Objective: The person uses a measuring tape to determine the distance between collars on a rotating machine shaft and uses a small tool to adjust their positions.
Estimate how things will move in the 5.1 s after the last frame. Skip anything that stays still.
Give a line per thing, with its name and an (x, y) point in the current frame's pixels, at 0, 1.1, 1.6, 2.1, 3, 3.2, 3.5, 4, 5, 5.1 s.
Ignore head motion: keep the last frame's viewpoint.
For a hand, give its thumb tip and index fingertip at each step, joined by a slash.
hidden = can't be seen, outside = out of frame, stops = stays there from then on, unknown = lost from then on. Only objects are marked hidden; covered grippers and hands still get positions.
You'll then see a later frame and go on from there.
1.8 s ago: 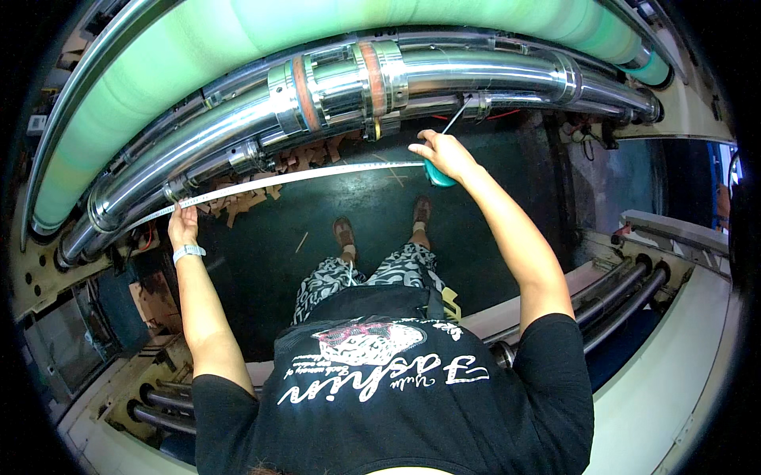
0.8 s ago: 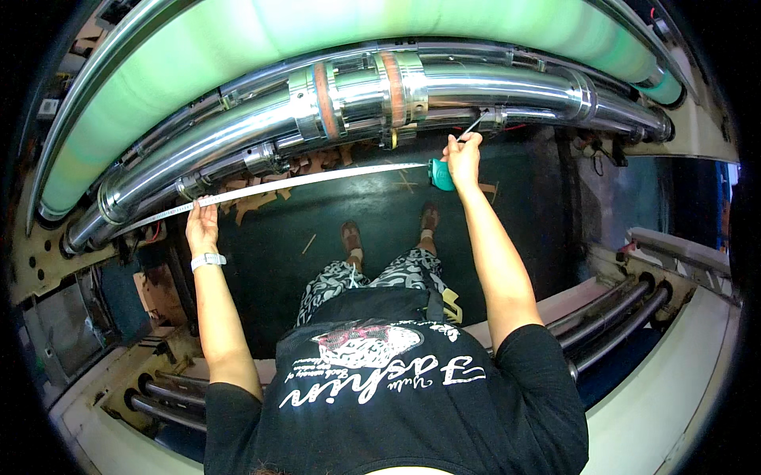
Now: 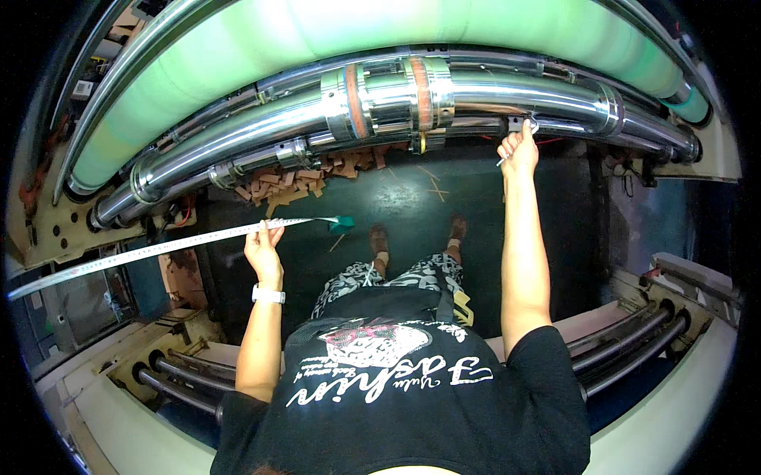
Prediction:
green tape measure: (341, 224) (456, 236) (525, 229) (621, 206) (658, 158) (663, 158) (664, 156) (620, 182) (513, 164) (529, 173)
metal hex key: (515, 145) (440, 224) (507, 207) (570, 211) (608, 160) (616, 159) (612, 157) (580, 166) (554, 176) (552, 177)
left hand: (262, 223)/(268, 222) (226, 248)/(234, 243) (208, 225)/(213, 223) (311, 242)/(314, 243) (347, 229)/(353, 230) (356, 223)/(361, 223) (360, 220)/(366, 221) (271, 218)/(277, 219) (179, 183)/(185, 183) (180, 187)/(186, 186)
right hand: (525, 123)/(518, 144) (433, 219)/(444, 219) (506, 200)/(511, 204) (547, 195)/(564, 194) (598, 151)/(610, 159) (603, 150)/(616, 157) (600, 148)/(613, 156) (573, 158)/(582, 165) (495, 139)/(504, 147) (517, 146)/(527, 157)

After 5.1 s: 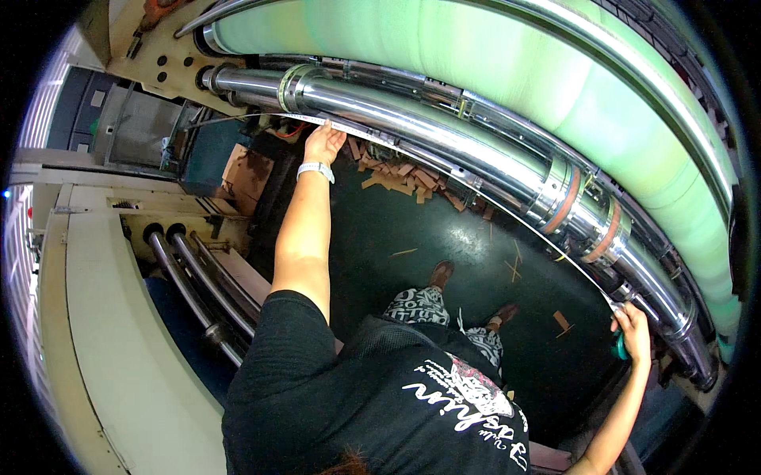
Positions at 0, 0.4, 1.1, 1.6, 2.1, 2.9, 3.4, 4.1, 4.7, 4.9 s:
green tape measure: (620, 346) (623, 379) (657, 397) (631, 392) (613, 371) (602, 333) (597, 317) (598, 303) (593, 295) (594, 294)
metal hex key: (623, 350) (616, 347) (640, 371) (625, 359) hidden hidden hidden (597, 271) (591, 263) (591, 263)
left hand: (327, 119)/(332, 122) (322, 167)/(328, 171) (343, 213)/(346, 217) (315, 165)/(317, 169) (311, 128)/(315, 131) (327, 127)/(334, 127) (325, 128)/(332, 128) (314, 121)/(323, 121) stops
right hand: (618, 310)/(618, 322) (619, 346)/(619, 357) (646, 366)/(644, 373) (627, 354)/(624, 363) (609, 337)/(608, 345) (604, 300)/(607, 309) (600, 287)/(604, 296) (594, 275)/(596, 282) (589, 267)/(590, 274) (589, 265)/(588, 274)

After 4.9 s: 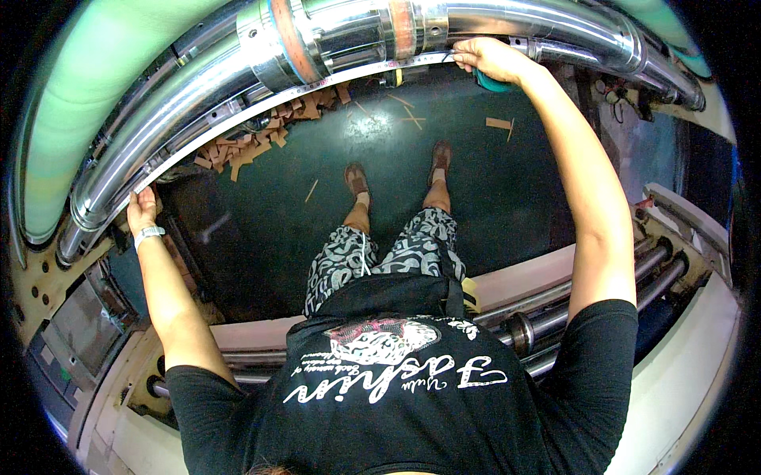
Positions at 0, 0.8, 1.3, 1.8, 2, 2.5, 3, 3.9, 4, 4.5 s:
green tape measure: (492, 81) (493, 78) (493, 77) (488, 73) (466, 70) (436, 83) (434, 87) (453, 71) (454, 70) (459, 74)
metal hex key: (453, 52) (450, 53) (448, 52) (433, 56) (426, 58) (409, 64) (406, 67) (388, 55) (388, 55) (395, 56)
left hand: (130, 192)/(136, 186) (141, 187)/(147, 182) (143, 184)/(150, 180) (153, 185)/(155, 178) (150, 172)/(155, 167) (144, 181)/(149, 175) (140, 182)/(145, 177) (135, 188)/(138, 185) stops
right hand: (452, 57)/(463, 66) (451, 57)/(453, 62) (449, 57)/(454, 62) (451, 57)/(459, 57) (433, 50)/(448, 58) (410, 64)/(422, 71) (406, 69)/(419, 77) (390, 63)/(402, 71) (390, 61)/(402, 70) (396, 64)/(412, 73)

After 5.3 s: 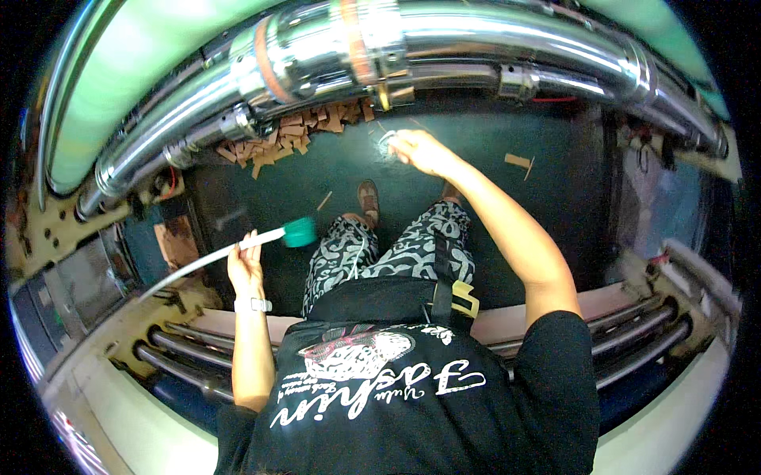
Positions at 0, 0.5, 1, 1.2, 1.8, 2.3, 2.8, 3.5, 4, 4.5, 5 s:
green tape measure: (298, 233) (218, 242) (235, 249) (241, 249) (261, 246) (275, 252) (286, 234) (289, 236) (303, 237) (358, 229) (398, 237)
metal hex key: (386, 141) (417, 94) (400, 70) (406, 74) (393, 120) (406, 96) (433, 76) (437, 83) (390, 139) (347, 194) (408, 227)
shaft collar with yellow ring: (386, 96) (386, 96) (386, 96) (386, 96) (386, 96) (386, 96) (407, 95) (408, 97) (409, 97) (404, 94) (404, 94)
left hand: (235, 244)/(243, 239) (204, 264)/(209, 265) (209, 259)/(215, 259) (218, 264)/(224, 262) (238, 257)/(242, 257) (249, 263)/(252, 261) (262, 247)/(264, 247) (262, 247)/(264, 248) (276, 244)/(277, 245) (327, 233)/(330, 231) (375, 231)/(378, 223)
right hand: (389, 143)/(395, 153) (419, 103)/(412, 104) (405, 76)/(396, 71) (413, 79)/(403, 76) (407, 82)/(396, 79) (415, 84)/(415, 99) (430, 73)/(442, 94) (434, 78)/(451, 98) (432, 83)/(439, 71) (354, 198)/(358, 210) (363, 207)/(381, 225)

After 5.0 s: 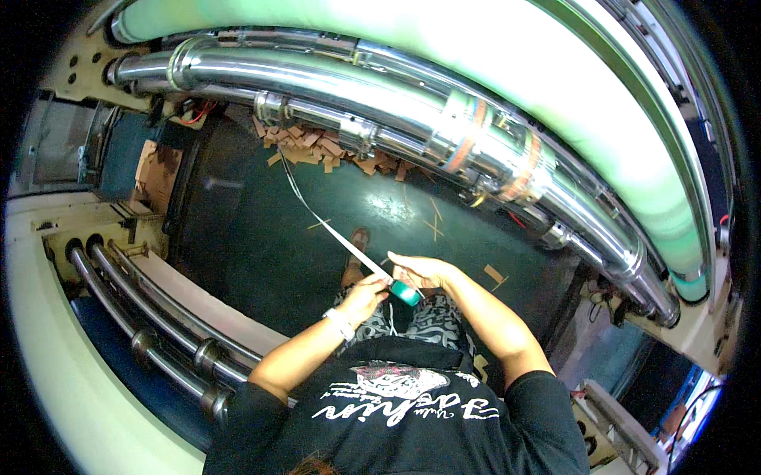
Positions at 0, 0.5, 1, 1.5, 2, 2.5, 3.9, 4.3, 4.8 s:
green tape measure: (404, 293) (414, 306) (500, 308) (550, 312) (537, 302) (504, 278) (483, 240) (525, 237) (532, 243)
metal hex key: (419, 290) (397, 285) (472, 282) (521, 285) (502, 278) (484, 247) hidden hidden hidden
left hand: (386, 279)/(391, 274) (382, 276)/(386, 273) (354, 228)/(358, 229) (297, 208)/(299, 202) (281, 207)/(285, 210) (199, 136)/(206, 138) (214, 99)/(221, 100) (207, 97)/(214, 96) (205, 92)/(212, 89)
right hand: (392, 256)/(398, 277) (393, 292)/(389, 291) (475, 283)/(476, 289) (522, 285)/(525, 296) (504, 279)/(506, 289) (488, 246)/(489, 254) (493, 225)/(499, 227) (545, 240)/(545, 235) (548, 240)/(547, 228)

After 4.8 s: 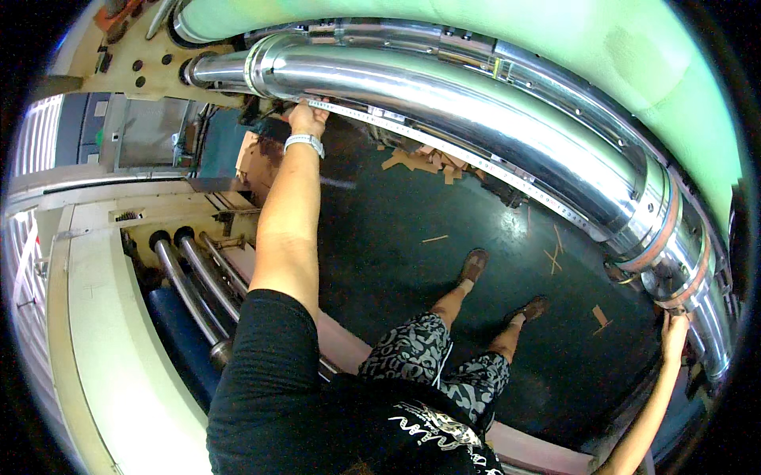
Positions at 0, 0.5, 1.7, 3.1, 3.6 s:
green tape measure: (659, 335) (658, 328) (649, 316) (656, 321) (656, 319)
left hand: (300, 97)/(308, 94) (302, 96)/(316, 96) (287, 94)/(302, 96) (482, 245)/(478, 255) (585, 238)/(604, 258)
right hand: (668, 314)/(671, 300) (662, 306)/(662, 305) (652, 293)/(646, 300) stops

